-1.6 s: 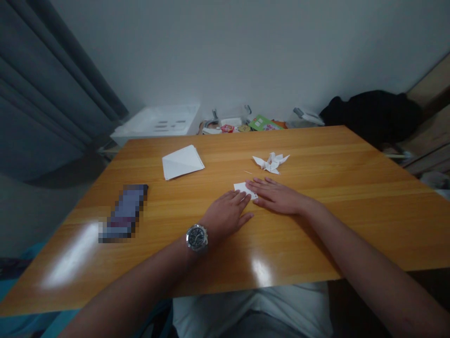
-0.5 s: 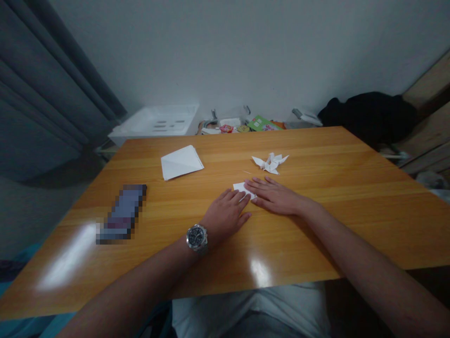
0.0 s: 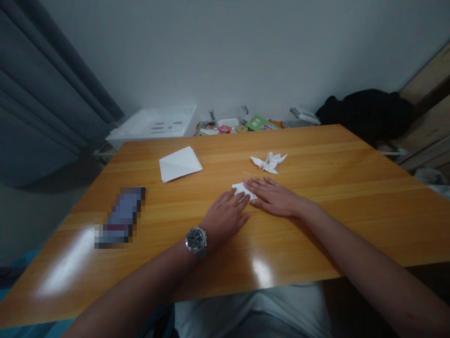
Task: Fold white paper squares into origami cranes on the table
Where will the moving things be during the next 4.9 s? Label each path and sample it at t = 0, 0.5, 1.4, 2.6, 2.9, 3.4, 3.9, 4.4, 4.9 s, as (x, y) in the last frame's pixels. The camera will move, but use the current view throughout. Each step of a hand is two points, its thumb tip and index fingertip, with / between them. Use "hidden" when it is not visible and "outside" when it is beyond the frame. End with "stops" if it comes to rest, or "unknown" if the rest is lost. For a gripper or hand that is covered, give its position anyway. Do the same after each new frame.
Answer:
left hand: (250, 215)/(249, 198) (250, 213)/(250, 198) (240, 199)/(244, 195) (236, 189)/(233, 182) (238, 198)/(243, 190) (244, 205)/(245, 192) (246, 206)/(244, 192) (245, 206)/(241, 191) (240, 203)/(242, 192)
right hand: (253, 204)/(243, 185) (252, 202)/(242, 186) (251, 201)/(241, 191) (247, 190)/(245, 182) (250, 190)/(245, 184) (250, 194)/(244, 191) (252, 199)/(244, 195) stops

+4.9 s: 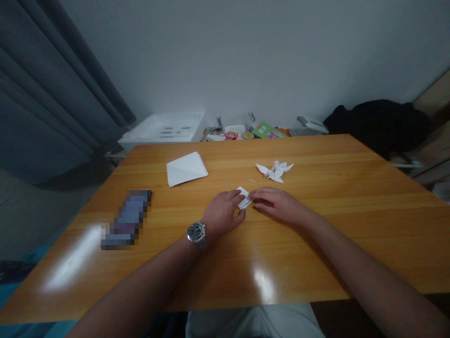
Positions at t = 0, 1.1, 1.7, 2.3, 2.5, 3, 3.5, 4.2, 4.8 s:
small folded white paper: (244, 198) (247, 201) (246, 199) (250, 201) (251, 202) stops
left hand: (244, 210)/(247, 200) (245, 206)/(245, 202) (246, 209)/(245, 206) (248, 217)/(251, 213) (249, 222)/(255, 212) (251, 227)/(258, 218) (252, 226)/(258, 221) (252, 228)/(261, 215) (252, 226)/(259, 215)
right hand: (256, 207)/(248, 201) (257, 203)/(250, 201) (257, 202)/(253, 204) (260, 202)/(256, 204) (262, 200)/(259, 203) (263, 199)/(261, 202) (259, 198)/(259, 199) stops

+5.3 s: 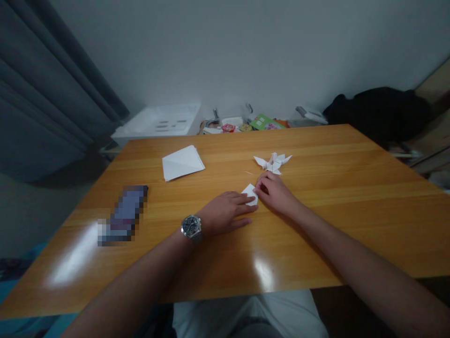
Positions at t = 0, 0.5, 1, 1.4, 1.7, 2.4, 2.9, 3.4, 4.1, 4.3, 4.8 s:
left hand: (251, 223)/(258, 210) (252, 227)/(260, 206) (252, 223)/(259, 207) (251, 223)/(257, 207) (250, 223)/(258, 207) (250, 225)/(259, 209) (249, 226)/(259, 211) (249, 226)/(259, 211) (252, 224)/(259, 204) (251, 218)/(258, 201) (244, 205)/(249, 199)
right hand: (256, 189)/(258, 190) (256, 189)/(258, 191) (257, 190)/(259, 189) (255, 198)/(259, 189) (259, 189)/(261, 189) (254, 195)/(263, 191) (259, 185)/(261, 187) (258, 186)/(263, 188) (257, 191)/(256, 185) (256, 193)/(255, 187) (254, 194)/(249, 188)

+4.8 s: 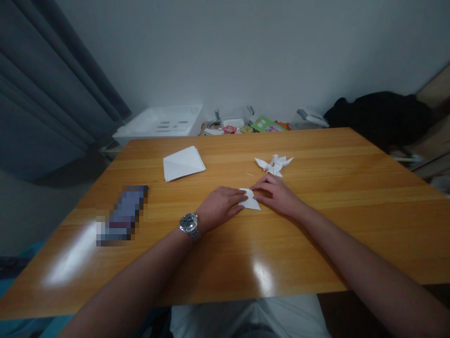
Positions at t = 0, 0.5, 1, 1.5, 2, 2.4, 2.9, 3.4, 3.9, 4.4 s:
left hand: (244, 207)/(249, 200) (246, 204)/(246, 202) (248, 206)/(245, 201) (244, 199)/(246, 197) (246, 206)/(249, 198) (249, 213)/(255, 201) (252, 216)/(254, 197) (253, 216)/(253, 198) stops
right hand: (255, 196)/(250, 190) (254, 197)/(250, 195) (252, 207)/(247, 198) (252, 201)/(250, 200) (258, 196)/(254, 198) (260, 194)/(255, 195) (260, 193)/(251, 190) (261, 195)/(250, 190) (263, 198)/(250, 189) (262, 210)/(250, 191)

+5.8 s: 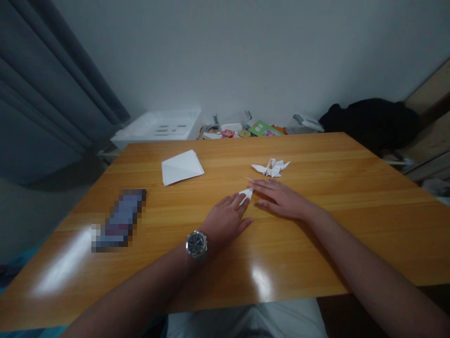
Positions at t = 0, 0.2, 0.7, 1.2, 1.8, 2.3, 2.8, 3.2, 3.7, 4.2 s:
left hand: (253, 220)/(249, 200) (254, 221)/(249, 200) (257, 224)/(250, 201) (257, 225)/(250, 201) (255, 220)/(250, 200) (248, 212)/(248, 197) (242, 204)/(243, 198) (237, 200)/(240, 197) (240, 202)/(242, 198) (241, 203)/(241, 193)
right hand: (259, 203)/(249, 186) (257, 208)/(247, 188) (257, 210)/(247, 192) (257, 212)/(247, 191) (255, 206)/(247, 187) (255, 203)/(245, 196) (253, 204)/(247, 202) (251, 212)/(245, 206) (250, 201)/(245, 199) (247, 201)/(243, 193)

